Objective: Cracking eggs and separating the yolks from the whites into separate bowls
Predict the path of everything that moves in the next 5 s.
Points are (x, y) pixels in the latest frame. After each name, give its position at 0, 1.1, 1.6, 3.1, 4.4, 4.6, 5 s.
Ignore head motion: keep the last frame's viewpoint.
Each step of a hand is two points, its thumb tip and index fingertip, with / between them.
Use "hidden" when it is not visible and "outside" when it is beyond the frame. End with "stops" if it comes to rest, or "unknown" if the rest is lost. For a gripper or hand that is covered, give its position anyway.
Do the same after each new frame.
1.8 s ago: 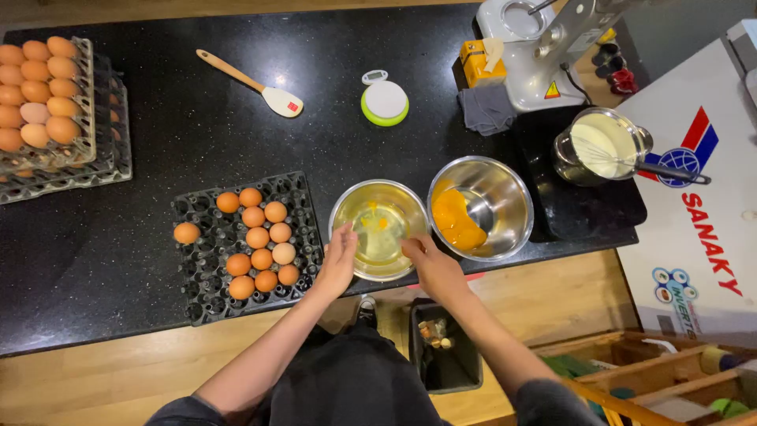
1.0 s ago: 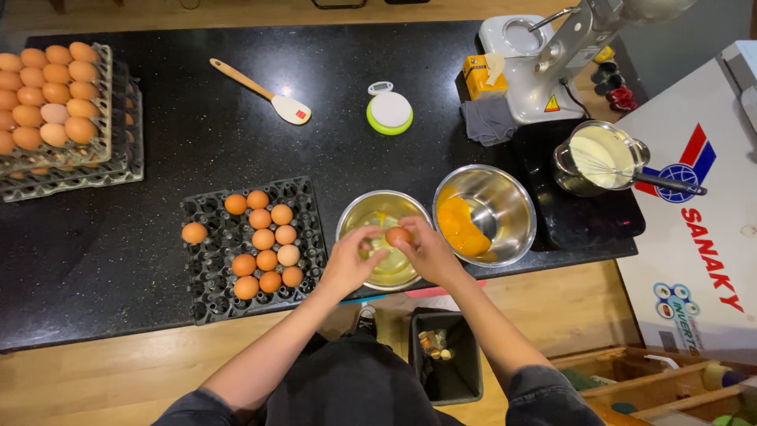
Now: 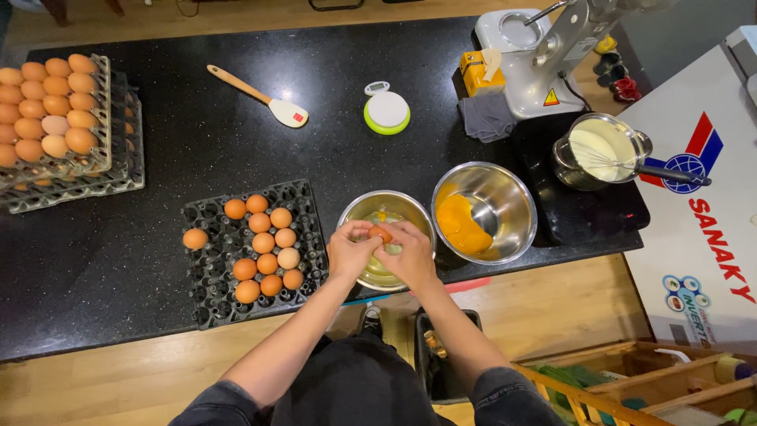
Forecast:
brown egg: (380, 234) (422, 255) (389, 237) (385, 234) (384, 222) (391, 226) (393, 226)
left hand: (381, 240)/(374, 228) (367, 245)/(361, 230) (389, 249)/(387, 226) (377, 241)/(375, 227) (374, 222)/(371, 214) (377, 221)/(374, 213) (387, 225)/(381, 215)
right hand: (378, 247)/(378, 227) (421, 265)/(416, 254) (391, 235)/(395, 225) (386, 241)/(391, 220) (433, 219)/(430, 206) (420, 230)/(413, 220) (406, 232)/(402, 219)

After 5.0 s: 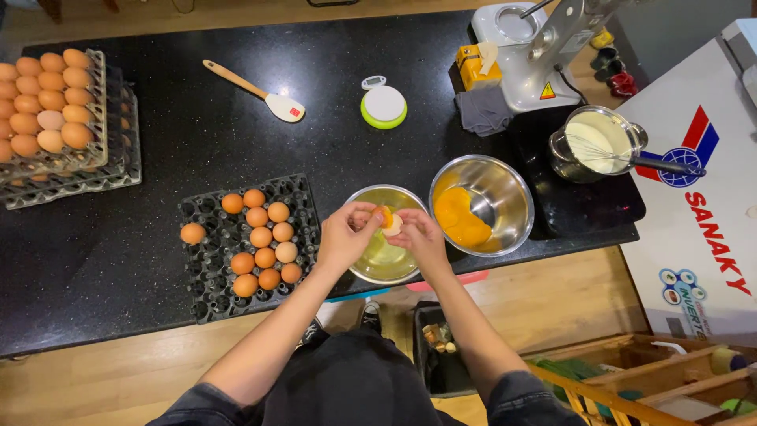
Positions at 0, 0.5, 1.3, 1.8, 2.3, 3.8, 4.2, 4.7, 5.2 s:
brown egg: (388, 220) (395, 221) (388, 211) (382, 211) (388, 212) (395, 215) (392, 215) (388, 217) (401, 208)
left hand: (382, 219)/(376, 209) (382, 191)/(381, 172) (376, 216)/(371, 205) (371, 208)/(365, 199) (384, 214)/(376, 203) (375, 218)/(375, 207) (376, 217)/(376, 206) (379, 219)/(376, 210) (368, 212)/(369, 205)
right hand: (402, 226)/(397, 213) (407, 224)/(401, 211) (402, 211)/(396, 196) (404, 236)/(409, 208) (383, 229)/(401, 205) (405, 231)/(408, 200) (399, 232)/(403, 200) (390, 232)/(391, 201) (409, 220)/(411, 190)

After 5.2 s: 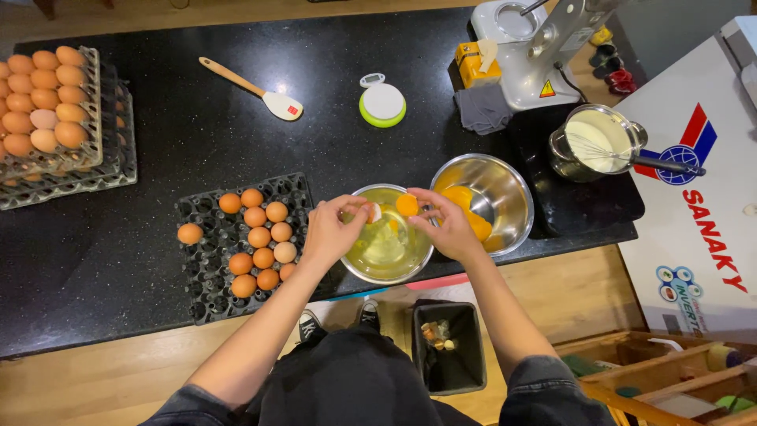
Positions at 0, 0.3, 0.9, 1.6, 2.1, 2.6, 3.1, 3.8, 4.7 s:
brown egg: (400, 207) (424, 201) (463, 204) (494, 239) (455, 326) hidden hidden hidden hidden
brown egg: (276, 212) (276, 212) (276, 212) (276, 212) (277, 209) (354, 226) (424, 245) (390, 227) (386, 228)
left hand: (368, 212)/(368, 205) (377, 210)/(374, 206) (410, 197)/(402, 195) (490, 226)/(491, 220) (283, 213)/(276, 195) (361, 226)/(351, 206) (379, 235)/(367, 228) (387, 238)/(383, 217) (380, 234)/(377, 220)
right hand: (408, 220)/(411, 190) (425, 216)/(430, 186) (456, 218)/(464, 193) (483, 235)/(499, 221) (490, 326)/(508, 312) (406, 255)/(416, 232) (421, 254)/(424, 231) (389, 241)/(395, 222) (386, 239)/(389, 217)

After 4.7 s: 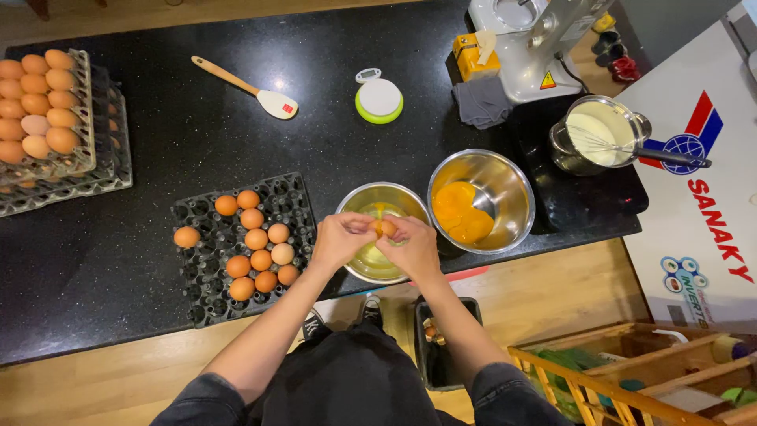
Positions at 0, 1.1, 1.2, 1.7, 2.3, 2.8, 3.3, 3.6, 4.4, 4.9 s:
brown egg: (383, 228) (388, 221) (389, 222) (402, 217) (381, 210) (379, 211) (388, 219) (392, 216) (387, 208) (394, 207)
left hand: (376, 235)/(373, 220) (380, 227)/(377, 208) (381, 227)/(379, 206) (376, 194)/(374, 174) (369, 217)/(366, 199) (370, 217)/(365, 198) (381, 226)/(380, 203) (367, 215)/(364, 195) (377, 214)/(368, 195) (378, 215)/(375, 194)
right hand: (382, 240)/(385, 218) (401, 234)/(396, 210) (400, 232)/(393, 211) (414, 228)/(408, 203) (394, 221)/(395, 197) (406, 224)/(403, 210) (405, 218)/(396, 207) (411, 219)/(402, 201) (393, 218)/(387, 198) (415, 205)/(409, 192)

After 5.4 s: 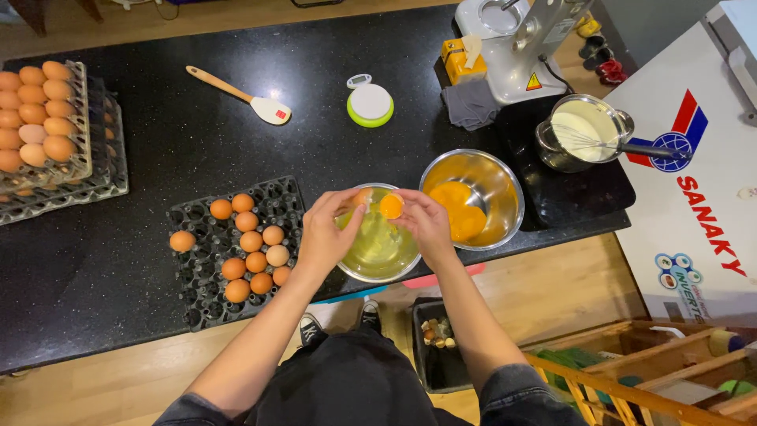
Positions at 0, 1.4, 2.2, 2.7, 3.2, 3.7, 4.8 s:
brown egg: (387, 205) (378, 192) (378, 197) (376, 205) (381, 203) stops

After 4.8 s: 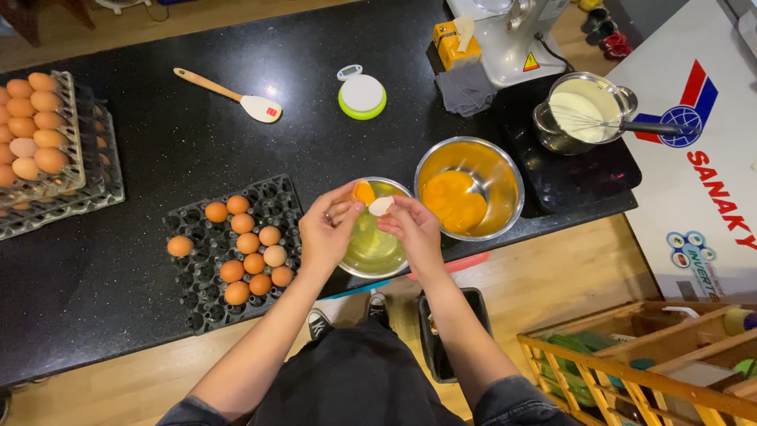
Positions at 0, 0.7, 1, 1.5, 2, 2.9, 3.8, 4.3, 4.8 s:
brown egg: (371, 198) (364, 195) (370, 196) (456, 201) (473, 197) hidden hidden hidden hidden
brown egg: (270, 237) (270, 237) (270, 237) (270, 237) (270, 237) (269, 235) (403, 230) (378, 224) (365, 223)
left hand: (362, 205)/(353, 183) (352, 201)/(343, 181) (358, 201)/(351, 184) (433, 193)/(442, 174) (469, 207)/(477, 187) (265, 232)/(266, 214) (355, 234)/(343, 212) (370, 239)/(369, 214) (360, 235)/(354, 214)
right hand: (390, 206)/(390, 197) (386, 205)/(389, 193) (393, 205)/(396, 195) (474, 210)/(477, 202) (476, 212)/(479, 197) (516, 280)/(515, 272) (396, 243)/(390, 221) (372, 227)/(378, 211) (361, 234)/(357, 213)

